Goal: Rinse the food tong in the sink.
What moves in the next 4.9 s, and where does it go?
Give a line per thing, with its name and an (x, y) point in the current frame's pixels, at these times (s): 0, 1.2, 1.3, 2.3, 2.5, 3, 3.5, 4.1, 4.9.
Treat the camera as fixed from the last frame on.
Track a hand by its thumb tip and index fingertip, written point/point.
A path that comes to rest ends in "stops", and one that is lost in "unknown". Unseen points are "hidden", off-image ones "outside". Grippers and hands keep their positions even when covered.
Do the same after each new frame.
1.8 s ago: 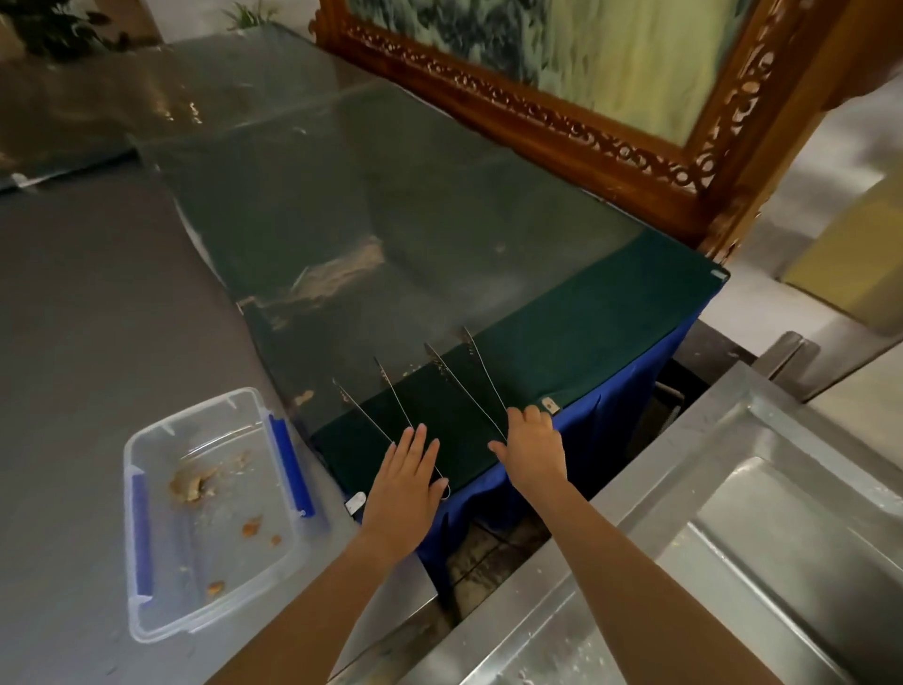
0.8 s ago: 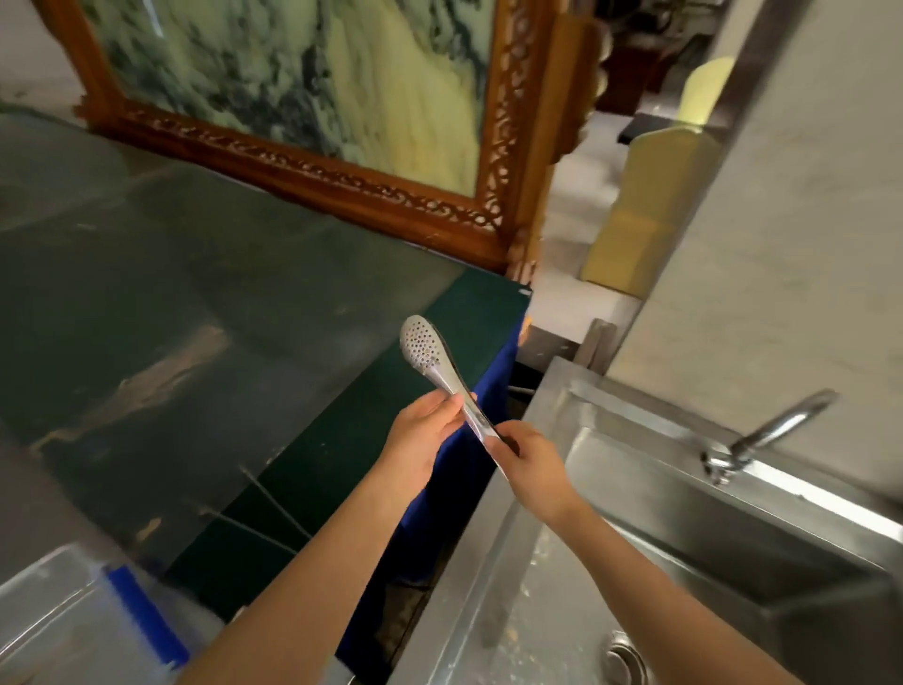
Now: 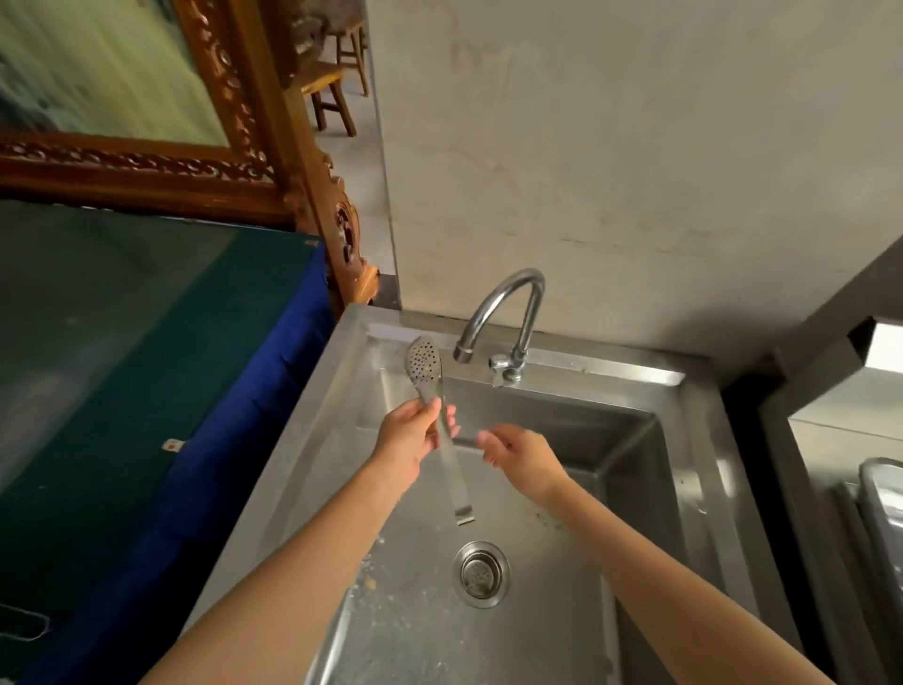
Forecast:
steel tongs with perforated tips: (442, 428) (450, 454) (450, 454) (447, 456) (446, 456) (451, 450) (439, 442) (435, 441) (425, 426)
left hand: (440, 403)/(449, 404) (455, 434)/(464, 436) (456, 433)/(463, 435) (455, 435)/(462, 439) (455, 436)/(462, 441) (462, 431)/(469, 439) (446, 424)/(453, 437) (451, 431)/(452, 438) (425, 427)/(416, 442)
right hand: (479, 433)/(485, 455) (513, 406)/(508, 388) (504, 380)/(501, 371) (508, 378)/(499, 365) (496, 372)/(500, 359) (453, 412)/(472, 380) (445, 387)/(461, 381) (465, 360)/(470, 386) (457, 374)/(462, 397)

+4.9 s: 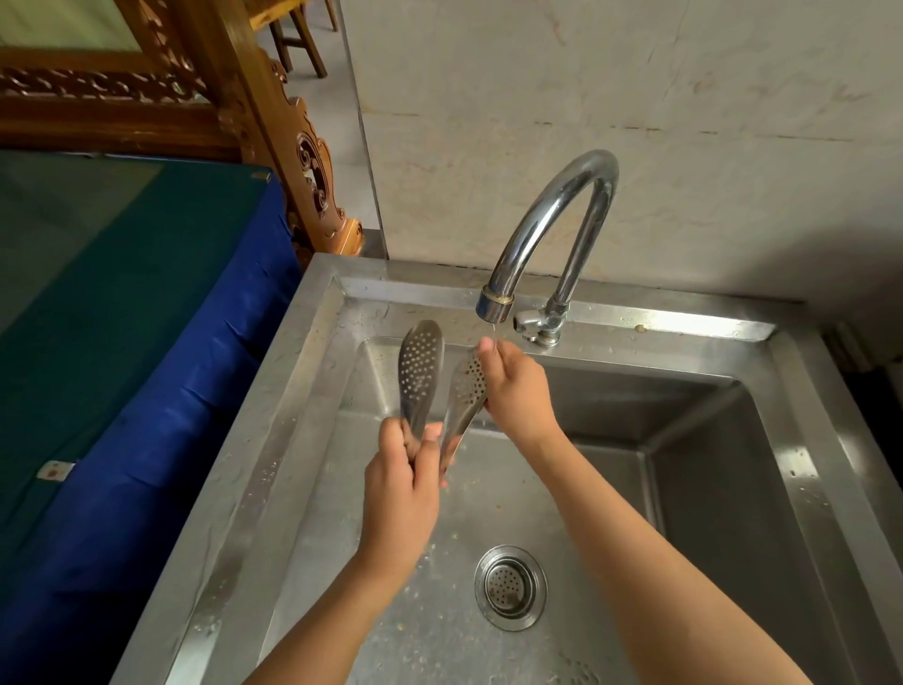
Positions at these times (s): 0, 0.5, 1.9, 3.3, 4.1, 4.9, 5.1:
steel tongs with perforated tips: (433, 427) (444, 418) (446, 420) (441, 418) (468, 446) (506, 406) (503, 414)
left hand: (433, 425)/(421, 452) (441, 415)/(431, 437) (447, 417)/(428, 449) (433, 412)/(422, 436) (476, 427)/(494, 452) (508, 357)/(519, 346) (494, 313)/(499, 306)
right hand: (475, 342)/(484, 375) (476, 343)/(481, 377) (482, 337)/(478, 384) (511, 323)/(465, 365) (456, 367)/(478, 358) (493, 454)/(482, 449) (491, 452)/(491, 480)

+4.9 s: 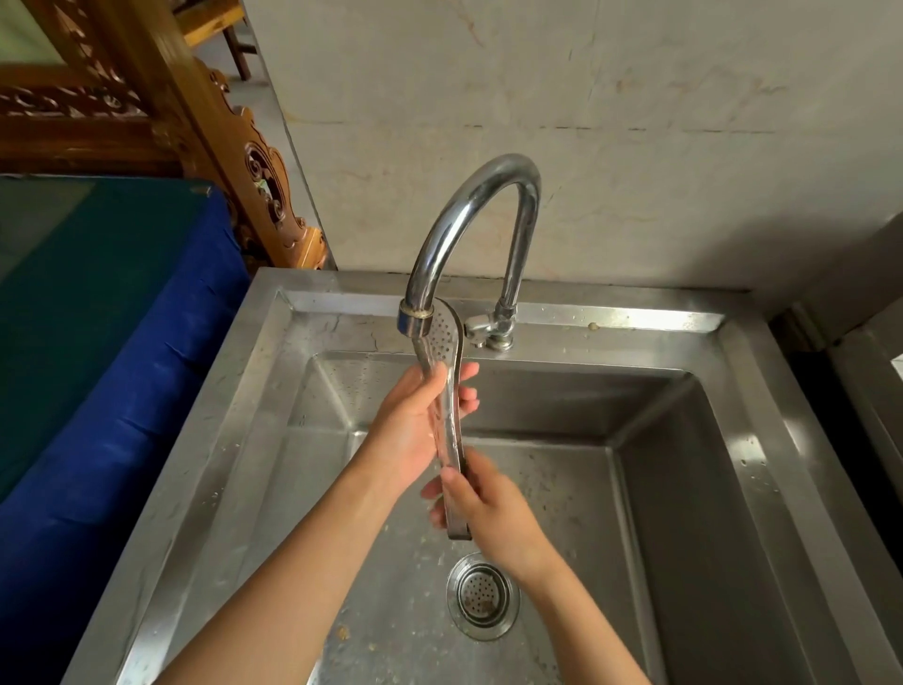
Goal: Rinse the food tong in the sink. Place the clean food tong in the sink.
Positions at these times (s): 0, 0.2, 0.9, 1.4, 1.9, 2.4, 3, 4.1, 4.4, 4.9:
steel tongs with perforated tips: (449, 418) (445, 426) (454, 394) (448, 410) (438, 419) (421, 386) (421, 517) (417, 654) stops
left hand: (449, 367)/(462, 355) (434, 323)/(440, 314) (449, 272)/(472, 309) (452, 285)/(468, 318) (458, 322)/(462, 342) (376, 321)/(380, 306) (187, 584)/(152, 529) (156, 594)/(138, 548) (95, 596)/(130, 559) outside
right hand: (441, 468)/(432, 462) (440, 466)/(440, 494) (438, 418)/(454, 474) (429, 428)/(441, 488) (421, 443)/(417, 489) (414, 416)/(411, 421) (412, 539)/(430, 537) (391, 610)/(414, 584) (262, 492)/(279, 465) outside

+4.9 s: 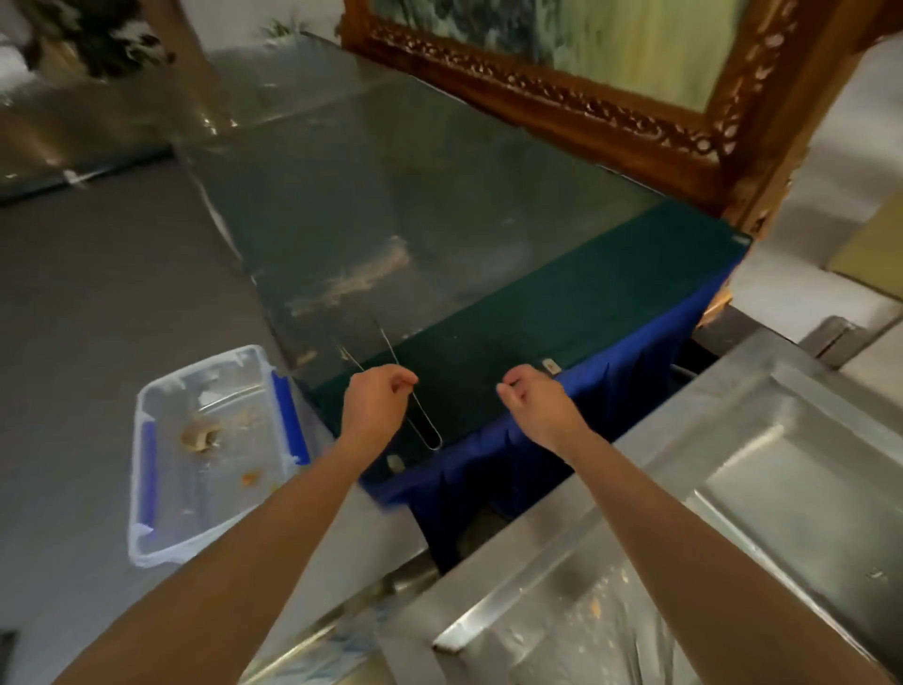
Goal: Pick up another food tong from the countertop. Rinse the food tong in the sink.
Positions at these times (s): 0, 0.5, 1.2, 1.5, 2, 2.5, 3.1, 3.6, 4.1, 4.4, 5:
steel tongs with perforated tips: (398, 388) (385, 375) (620, 416) (857, 536) (890, 619) (879, 604) (874, 610) (876, 601) (870, 594) (874, 594) outside
left hand: (400, 386)/(413, 381) (366, 391)/(377, 359) (605, 383)/(608, 382) (858, 499)/(819, 476) outside outside outside outside (899, 578)/outside outside outside
right hand: (501, 386)/(507, 386) (394, 410)/(417, 393) (610, 456)/(628, 494) (835, 577)/(838, 621) outside outside outside outside outside outside outside

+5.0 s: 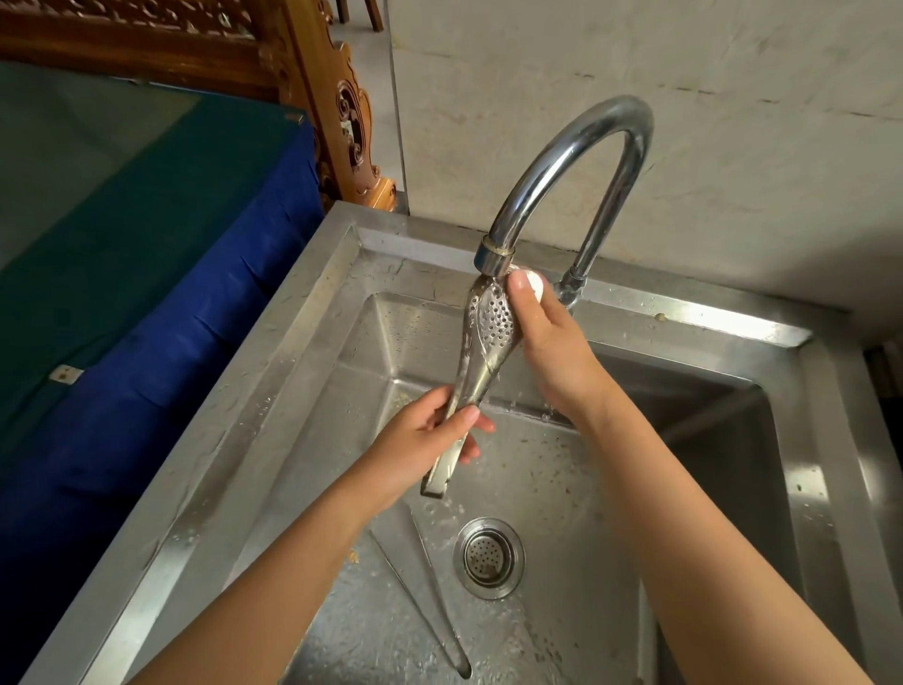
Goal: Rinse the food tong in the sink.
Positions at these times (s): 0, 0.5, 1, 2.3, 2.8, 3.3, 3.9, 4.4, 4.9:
steel tongs with perforated tips: (470, 384) (475, 367) (445, 387) (443, 366) (439, 388) (454, 397) (445, 398) (446, 405) (443, 413)
left hand: (473, 410)/(487, 397) (482, 384)/(500, 378) (436, 374)/(445, 389) (430, 360)/(418, 363) (423, 378)/(432, 415) (470, 389)/(477, 432) (458, 422)/(468, 404) (442, 419)/(446, 437) (436, 427)/(420, 458)
right hand: (507, 270)/(481, 275) (472, 293)/(479, 267) (487, 285)/(461, 299) (530, 256)/(510, 246) (492, 288)/(493, 323) (531, 316)/(514, 316) (502, 312)/(497, 340) (511, 327)/(503, 354) (468, 379)/(470, 341)

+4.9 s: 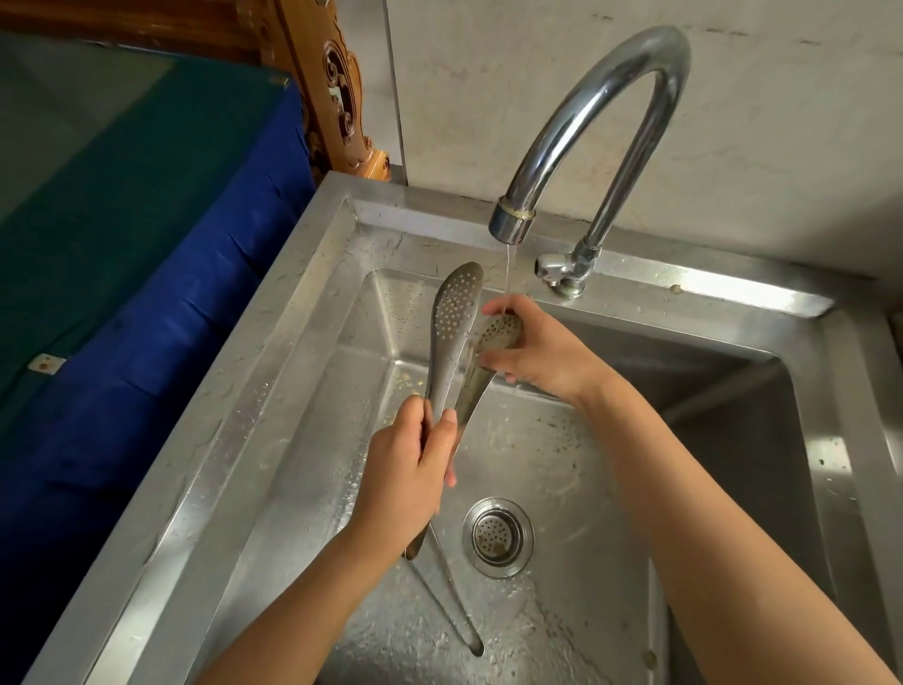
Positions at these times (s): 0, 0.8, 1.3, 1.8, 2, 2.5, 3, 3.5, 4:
steel tongs with perforated tips: (453, 395) (459, 384) (451, 379) (443, 379) (439, 404) (452, 403) (460, 401) (466, 407) (467, 413)
left hand: (447, 411)/(432, 444) (453, 394)/(437, 426) (443, 393)/(427, 429) (427, 369)/(443, 395) (431, 391)/(465, 407) (457, 421)/(492, 428) (460, 402)/(489, 435) (485, 422)/(499, 444) (476, 424)/(498, 452)
right hand: (477, 359)/(478, 318) (491, 313)/(527, 254) (499, 288)/(505, 294) (495, 286)/(490, 281) (469, 296)/(482, 303) (470, 292)/(483, 310) (473, 314)/(487, 308) (476, 325)/(485, 298) (527, 272)/(503, 282)

